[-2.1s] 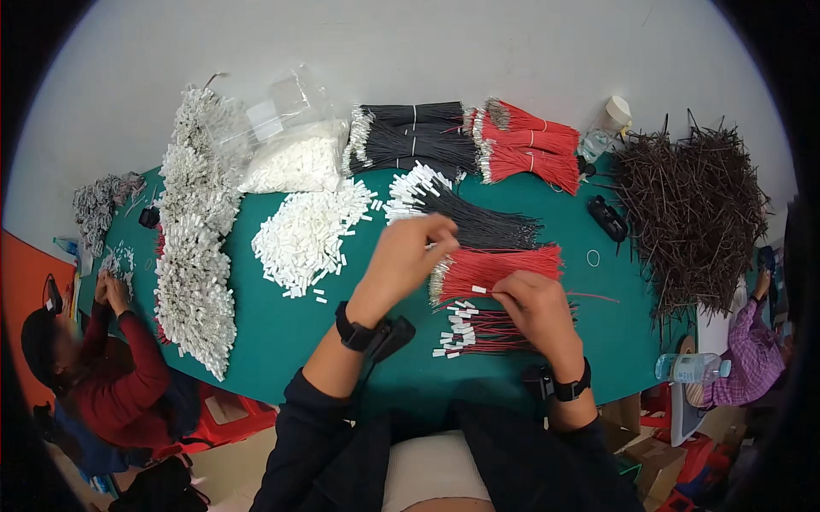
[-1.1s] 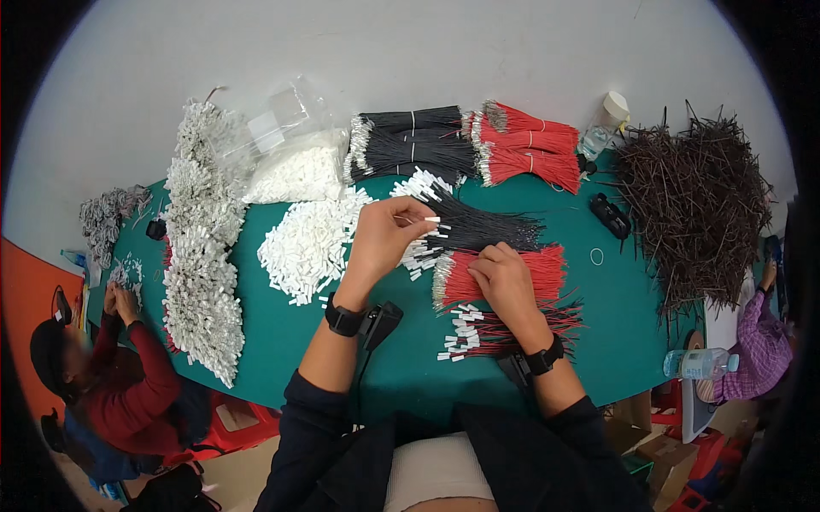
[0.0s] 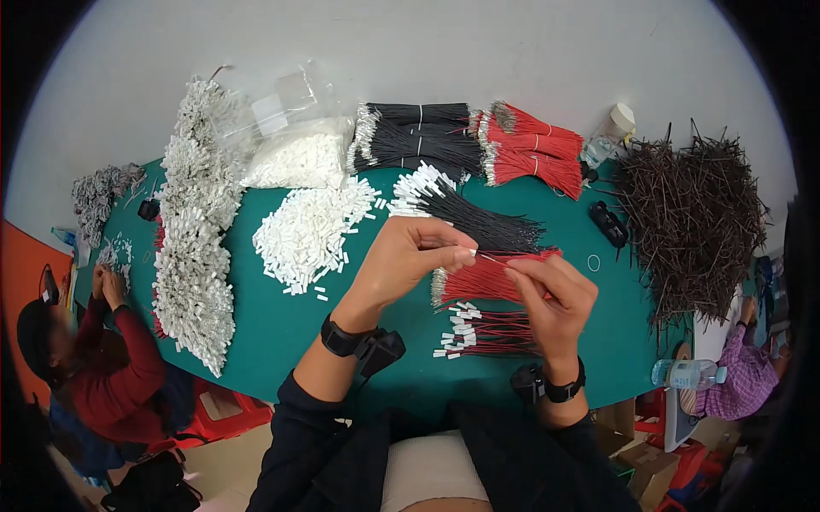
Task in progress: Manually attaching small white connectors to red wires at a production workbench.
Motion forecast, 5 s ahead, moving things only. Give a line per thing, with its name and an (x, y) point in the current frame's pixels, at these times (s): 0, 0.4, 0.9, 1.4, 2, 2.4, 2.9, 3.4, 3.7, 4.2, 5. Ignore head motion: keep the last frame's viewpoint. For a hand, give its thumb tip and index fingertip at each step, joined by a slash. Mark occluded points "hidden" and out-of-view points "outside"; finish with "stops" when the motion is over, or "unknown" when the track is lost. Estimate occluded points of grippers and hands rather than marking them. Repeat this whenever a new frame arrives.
black wire with white connector: (528, 255) (528, 255) (528, 256) (531, 258) (531, 259) (529, 260) (532, 266) (523, 316) hidden hidden hidden
red wire: (546, 276) (546, 271) (543, 270) (543, 273) (543, 275) (542, 275) (539, 275) (525, 318) hidden hidden hidden
black wire with white connector: hidden hidden hidden hidden hidden hidden hidden hidden hidden (472, 222) (530, 251)
left hand: (465, 251)/(470, 244) (466, 254)/(471, 244) (468, 258)/(471, 246) (470, 260)/(471, 250) (472, 265)/(474, 254) (471, 269)/(474, 259) (474, 271)/(478, 261) (405, 202)/(406, 184) (401, 197)/(403, 183) (412, 208)/(411, 201) (464, 236)/(473, 237)

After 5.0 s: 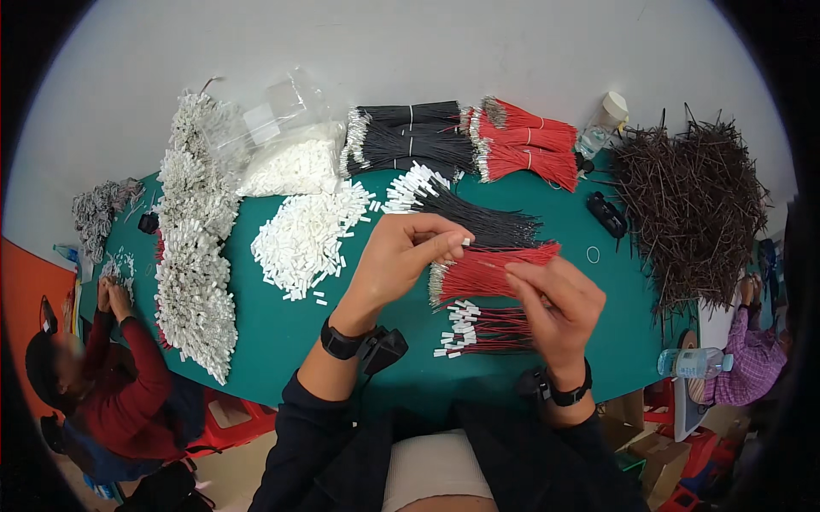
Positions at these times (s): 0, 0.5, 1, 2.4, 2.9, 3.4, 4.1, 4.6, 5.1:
black wire with white connector: (525, 247) (532, 254) (532, 254) (537, 263) (529, 305) hidden hidden hidden hidden
red wire: (546, 279) (545, 268) (542, 268) (541, 270) (536, 305) hidden hidden hidden hidden
black wire with white connector: hidden hidden hidden hidden hidden (469, 214) (504, 239) (511, 246) (529, 252)
red wire: hidden hidden hidden hidden hidden hidden (508, 263) (517, 284) (545, 260)
left hand: (458, 234)/(468, 235) (467, 247)/(475, 247) (467, 249)/(476, 246) (476, 261)/(483, 257) (402, 192)/(407, 176) (412, 197)/(411, 191) (443, 225)/(449, 219) (450, 231)/(456, 228) (464, 256)/(467, 248)
right hand: (511, 275)/(514, 268) (511, 264)/(516, 254) (510, 269)/(514, 257) (499, 269)/(504, 261) (492, 307)/(495, 302) (470, 267)/(473, 263) (475, 262)/(478, 259) (487, 282)/(487, 272) (515, 258)/(518, 251)

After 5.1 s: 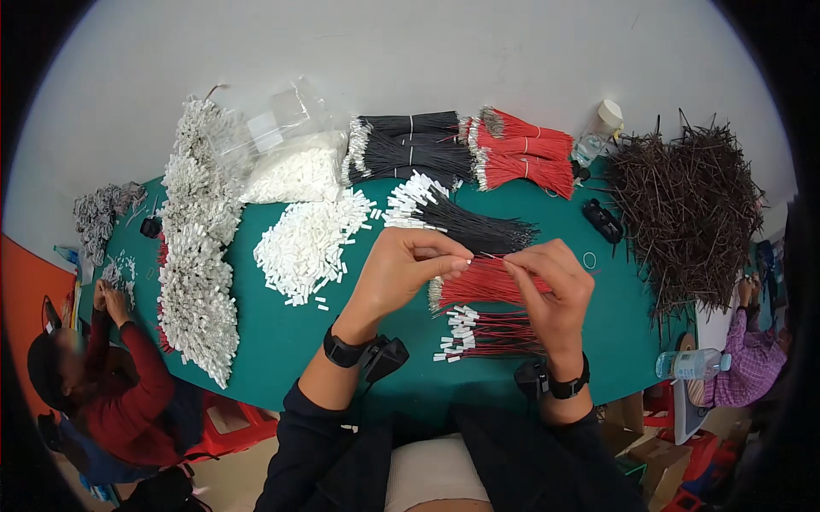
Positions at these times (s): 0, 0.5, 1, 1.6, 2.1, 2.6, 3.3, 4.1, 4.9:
black wire with white connector: (525, 256) (526, 258) (529, 264) (529, 267) (523, 306) hidden hidden hidden hidden
red wire: (541, 264) (541, 272) (540, 276) (536, 274) (528, 303) hidden hidden hidden hidden
black wire with white connector: hidden hidden hidden hidden hidden (471, 221) (524, 254) (531, 260) (536, 265)
red wire: hidden hidden hidden hidden hidden hidden (517, 276) (540, 273) (537, 271)
left hand: (462, 261)/(465, 253) (464, 266)/(467, 252) (466, 267)/(470, 257) (471, 268)/(474, 260) (404, 211)/(406, 196) (412, 208)/(412, 201) (448, 240)/(452, 233) (466, 264)/(471, 259) (470, 266)/(475, 261)
right hand: (512, 262)/(514, 255) (506, 271)/(511, 262) (500, 273)/(503, 266) (493, 271)/(494, 263) (493, 302)/(493, 298) (472, 274)/(475, 269) (487, 273)/(487, 267) (505, 274)/(507, 259) (503, 277)/(505, 265)

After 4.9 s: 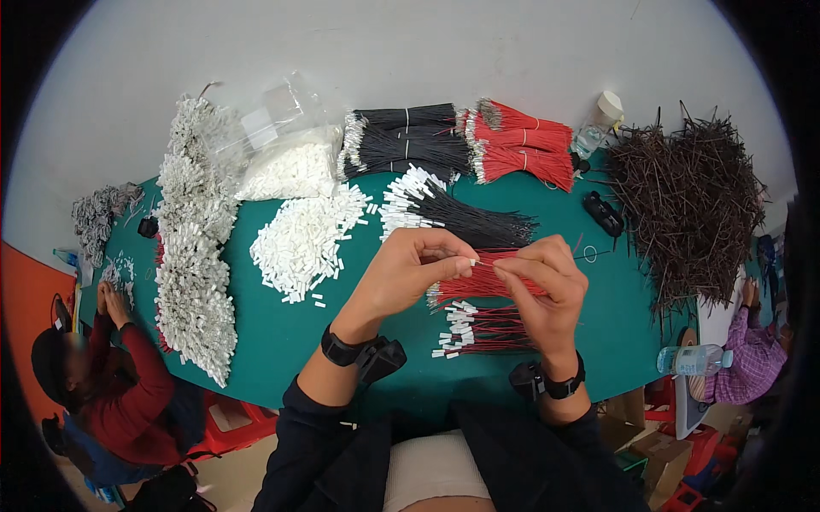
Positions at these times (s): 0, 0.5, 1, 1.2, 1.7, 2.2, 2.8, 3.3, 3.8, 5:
black wire with white connector: (534, 260) (533, 260) (532, 263) (530, 262) (533, 261) (533, 267) (525, 298) hidden hidden hidden
red wire: (536, 266) (533, 266) (533, 268) (533, 266) (535, 267) (534, 271) (530, 299) hidden hidden hidden
black wire with white connector: hidden hidden hidden hidden hidden hidden hidden hidden (463, 217) (525, 252)
left hand: (467, 262)/(473, 257) (467, 264)/(474, 257) (470, 266)/(475, 259) (470, 264)/(475, 259) (469, 262)/(474, 258) (469, 266)/(476, 262) (454, 276)/(451, 269) (393, 223)/(390, 200) (407, 207)/(406, 198) (455, 252)/(458, 246)
right hand: (500, 272)/(503, 260) (496, 270)/(498, 261) (496, 272)/(500, 263) (496, 271)/(500, 262) (493, 271)/(496, 263) (489, 273)/(490, 265) (503, 298)/(507, 294) (469, 293)/(471, 287) (468, 283)/(471, 279) (504, 267)/(508, 261)

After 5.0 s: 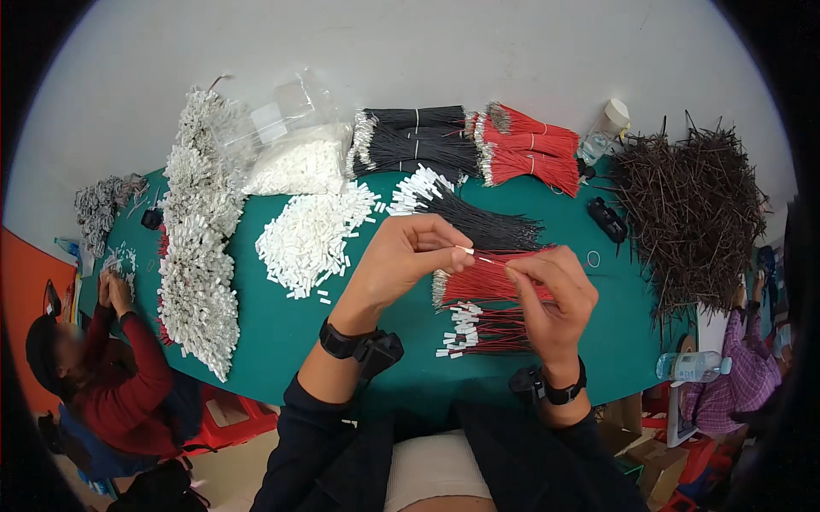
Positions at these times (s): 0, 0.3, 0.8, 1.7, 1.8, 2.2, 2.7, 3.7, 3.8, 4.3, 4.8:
black wire with white connector: (533, 253) (541, 258) (543, 259) (534, 252) (534, 252) (533, 255) (533, 261) (523, 313) (519, 323) hidden hidden
red wire: (543, 273) (547, 264) (545, 265) (538, 260) (538, 259) (536, 263) (537, 266) (527, 315) (522, 325) hidden hidden
black wire with white connector: hidden hidden hidden hidden hidden hidden hidden hidden hidden (477, 229) (499, 234)
left hand: (465, 252)/(467, 246) (467, 254)/(471, 239) (469, 259)/(474, 247) (469, 258)/(473, 251) (470, 256)/(473, 250) (473, 263)/(476, 255) (475, 266)/(478, 259) (409, 223)/(409, 215) (414, 233)/(412, 224) (424, 224)/(423, 214) (443, 235)/(439, 226)
right hand: (512, 268)/(517, 262) (511, 266)/(518, 257) (506, 267)/(512, 257) (496, 263)/(500, 254) (496, 262)/(500, 253) (495, 264)/(495, 256) (494, 266)/(496, 260) (506, 311)/(507, 305) (501, 322)/(503, 317) (472, 276)/(473, 270) (487, 269)/(487, 267)

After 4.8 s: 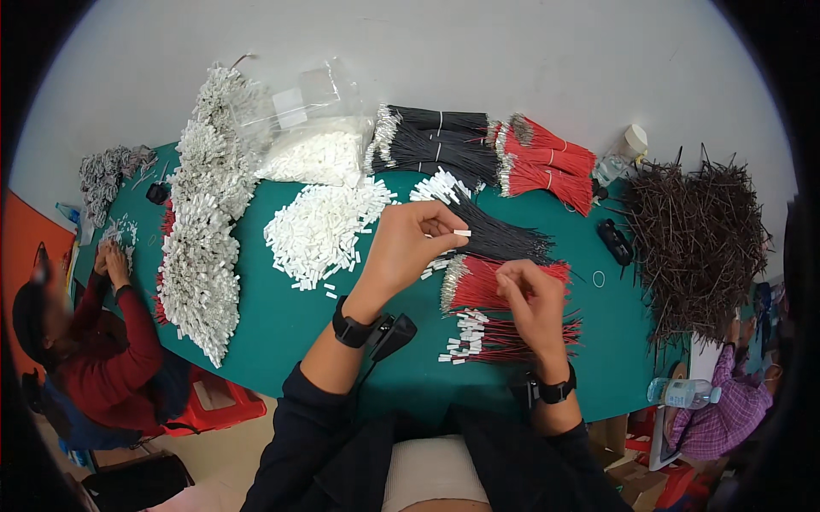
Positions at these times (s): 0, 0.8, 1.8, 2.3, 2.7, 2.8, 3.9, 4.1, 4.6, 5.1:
black wire with white connector: (515, 246) (540, 270) (542, 269) (542, 274) (543, 279) (543, 279) hidden hidden hidden hidden
red wire: (533, 282) (552, 278) (549, 281) (547, 282) (545, 284) (545, 284) hidden hidden hidden hidden
left hand: (460, 241)/(457, 231) (481, 269)/(477, 257) (482, 278)/(480, 268) (487, 281)/(484, 272) (486, 269)/(491, 265) (486, 265)/(493, 263) (473, 268)/(474, 255) (455, 300)/(483, 261) (454, 296)/(490, 249) (434, 222)/(441, 200)
right hand: (499, 279)/(499, 277) (522, 272)/(526, 265) (512, 277)/(519, 274) (507, 280)/(513, 276) (506, 272)/(512, 269) (506, 270)/(511, 268) (506, 332)/(507, 320) (500, 345)/(500, 326) (494, 334)/(496, 318) (482, 297)/(485, 282)

